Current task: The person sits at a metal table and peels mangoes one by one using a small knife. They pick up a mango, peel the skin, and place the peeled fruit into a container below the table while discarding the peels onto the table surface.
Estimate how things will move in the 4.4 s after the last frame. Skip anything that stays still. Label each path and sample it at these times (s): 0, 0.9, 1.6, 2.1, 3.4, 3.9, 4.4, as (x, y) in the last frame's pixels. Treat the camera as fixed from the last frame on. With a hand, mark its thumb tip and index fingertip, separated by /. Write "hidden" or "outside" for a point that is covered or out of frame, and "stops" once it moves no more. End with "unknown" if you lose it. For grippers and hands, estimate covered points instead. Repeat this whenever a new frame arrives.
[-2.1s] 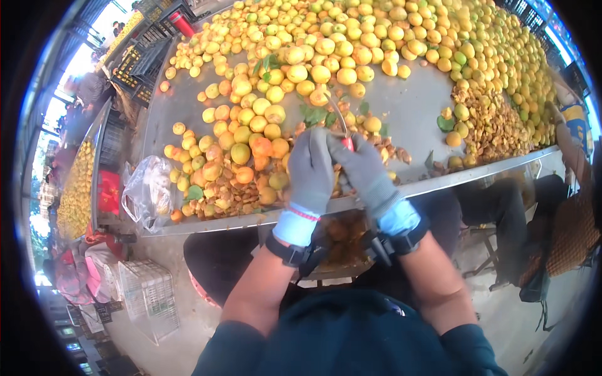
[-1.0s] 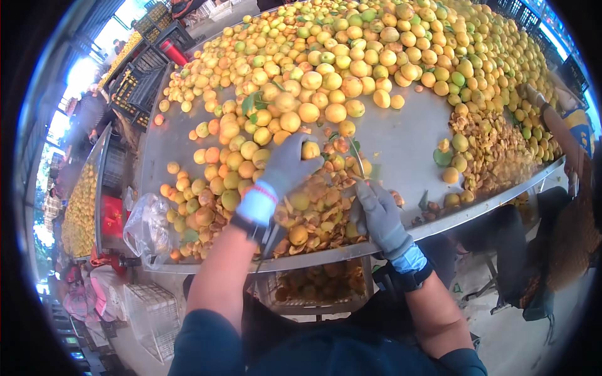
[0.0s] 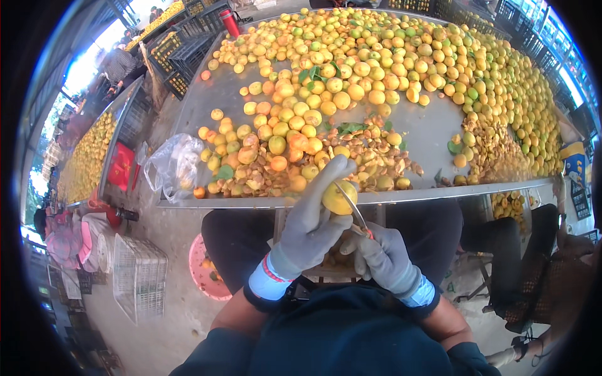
red-handled curved knife: (364, 227) (349, 203) (351, 201) (349, 202) (389, 176) (371, 167) (380, 165)
greenish-yellow fruit: (340, 197) (339, 186) (341, 176) (337, 183) (344, 186) (354, 193) (353, 176)
left hand: (350, 218)/(339, 161) (322, 173)/(348, 170) (335, 173)/(352, 176) (324, 168)/(344, 173) (344, 178)/(345, 166) (366, 206)/(360, 168) (360, 176)/(359, 168)
right hand: (363, 242)/(351, 254) (344, 210)/(338, 232) (343, 205)/(340, 229) (345, 202)/(341, 234) (380, 179)/(372, 201) (364, 166)/(349, 190) (366, 162)/(356, 175)

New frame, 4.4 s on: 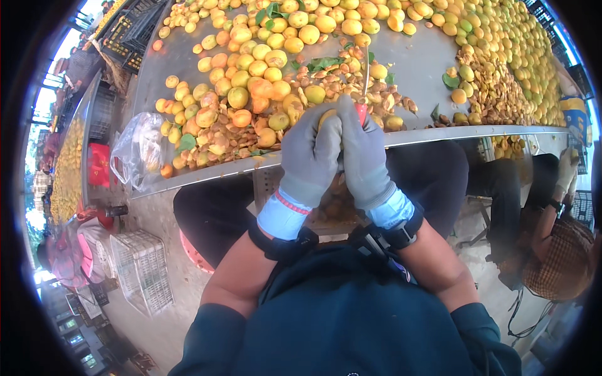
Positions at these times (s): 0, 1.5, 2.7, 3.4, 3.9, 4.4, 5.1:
red-handled curved knife: (363, 103) (420, 67) (388, 56) (344, 81) (314, 102) (351, 88) (380, 83)
greenish-yellow fruit: (329, 120) (334, 155) (317, 79) (311, 111) (282, 117) (287, 151) hidden
left hand: (339, 120)/(336, 109) (320, 121)/(353, 141) (317, 68)/(326, 58) (294, 85)/(327, 93) (261, 90)/(295, 97) (282, 139)/(290, 132) (319, 50)/(309, 36)
right hand: (345, 101)/(334, 118) (380, 58)/(344, 88) (365, 58)/(363, 73) (325, 102)/(305, 97) (293, 119)/(295, 134) (342, 97)/(346, 99) (375, 84)/(367, 96)

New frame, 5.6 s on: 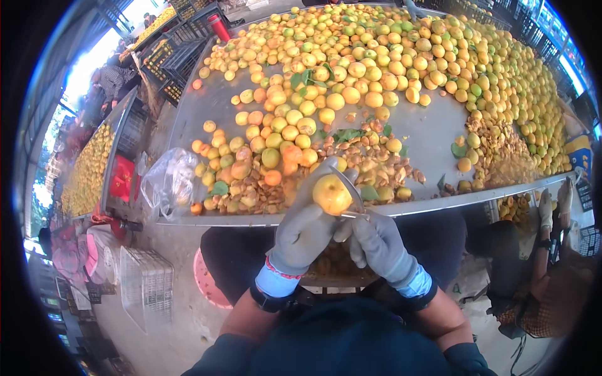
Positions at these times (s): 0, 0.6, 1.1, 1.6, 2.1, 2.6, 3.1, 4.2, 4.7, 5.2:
red-handled curved knife: (361, 213) (353, 244) (349, 241) (339, 225) (342, 218) (340, 221) (357, 227) hidden (370, 188) (416, 167)
large yellow fruit: (332, 194) (315, 218) (322, 215) (317, 205) (316, 193) (326, 198) (331, 194) (332, 195) (329, 215) (327, 212)
left hand: (318, 205)/(337, 164) (301, 238)/(310, 176) (306, 230)/(320, 183) (297, 200)/(329, 182) (298, 185)/(328, 178) (307, 187)/(333, 182) (318, 188)/(331, 182) (306, 188)/(325, 174) (317, 211)/(331, 201) (319, 204)/(331, 200)
right hand: (357, 221)/(345, 237) (343, 261)/(346, 263) (336, 255)/(345, 255) (330, 238)/(335, 252) (333, 229)/(339, 252) (329, 228)/(342, 232) (353, 239)/(351, 240) (364, 185)/(342, 183) (345, 201)/(339, 196) (387, 168)/(383, 184)

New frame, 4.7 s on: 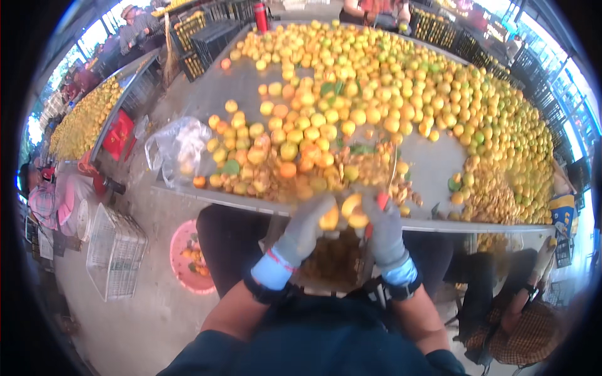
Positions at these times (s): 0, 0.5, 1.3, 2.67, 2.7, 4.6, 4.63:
red-handled curved knife: (385, 196) (428, 185) (441, 186) (432, 164) (430, 164) (377, 179) (380, 183)
large yellow fruit: (342, 212) (339, 211) (354, 212) (370, 194) (369, 193) (335, 179) (334, 188)
left hand: (334, 206)/(345, 201) (335, 201)/(344, 201) (349, 204)/(355, 200) (381, 192)/(377, 177) (380, 192)/(376, 177) (330, 179)/(340, 177) (330, 187)/(338, 184)
right hand: (361, 203)/(355, 198) (407, 180)/(399, 194) (425, 172)/(396, 186) (407, 150)/(399, 161) (409, 150)/(399, 165) (367, 181)/(356, 190) (367, 184)/(357, 194)

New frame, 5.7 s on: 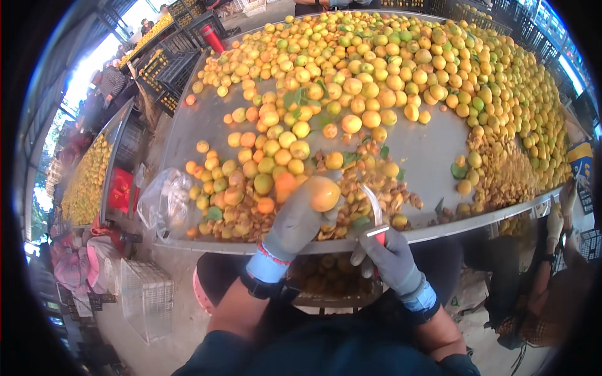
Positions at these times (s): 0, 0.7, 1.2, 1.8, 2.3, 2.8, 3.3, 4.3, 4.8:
red-handled curved knife: (378, 230) (345, 284) (340, 284) (332, 277) (324, 273) (324, 261) (327, 258) (326, 252) (330, 244)
yellow-orange fruit: (325, 195) (302, 261) (305, 253) (302, 253) (302, 249) (313, 232) (316, 235) (317, 231) (325, 247)
left hand: (301, 185)/(334, 176) (294, 288)/(301, 229) (288, 273)/(307, 227) (298, 265)/(310, 224) (275, 254)/(315, 222) (279, 232)/(326, 215) (289, 234)/(325, 218) (294, 222)/(327, 218) (328, 245)/(339, 228)
right hand: (365, 240)/(356, 243) (332, 299)/(334, 297) (324, 299)/(325, 293) (318, 294)/(332, 299) (311, 283)/(328, 289) (304, 271)/(318, 275) (313, 265)/(320, 284) (316, 262)/(333, 261) (318, 271)/(327, 228)

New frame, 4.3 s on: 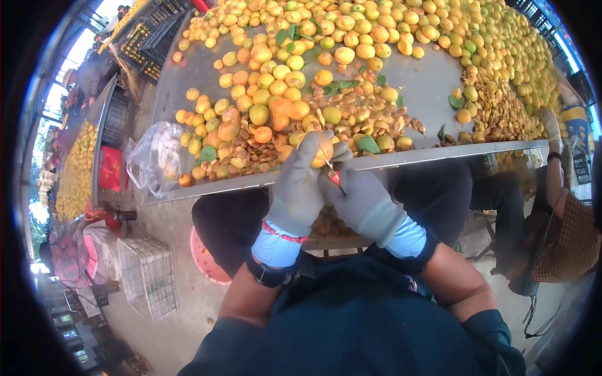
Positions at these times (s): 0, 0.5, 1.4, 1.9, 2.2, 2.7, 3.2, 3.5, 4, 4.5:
red-handled curved knife: (332, 171) (339, 148) (402, 144) (438, 111) (418, 108) (390, 63) (405, 64) (421, 99) (396, 108) (370, 134)
yellow-orange fruit: (320, 149) (332, 160) (320, 163) (319, 174) (335, 173) (324, 132) (331, 117) (327, 183) hidden hidden
orange blushed fruit: (344, 55) (344, 55) (344, 55) (344, 55) (344, 55) (344, 55) (344, 55) (344, 55) (348, 65) (326, 113)
left hand: (297, 132)/(330, 134) (338, 147)/(345, 137) (324, 152)/(337, 141) (310, 152)/(338, 157) (323, 145)/(342, 154) (337, 109)/(341, 127) (320, 88)/(337, 109) (321, 170)/(322, 153) (355, 70)/(344, 59) (303, 101)/(326, 89)
right hand: (323, 181)/(339, 183) (329, 180)/(334, 133) (378, 160)/(361, 136) (409, 98)/(384, 120) (381, 94)/(355, 119) (377, 54)/(359, 79) (388, 56)/(378, 69) (406, 92)/(395, 102) (387, 108)/(380, 110) (362, 138)/(359, 158)

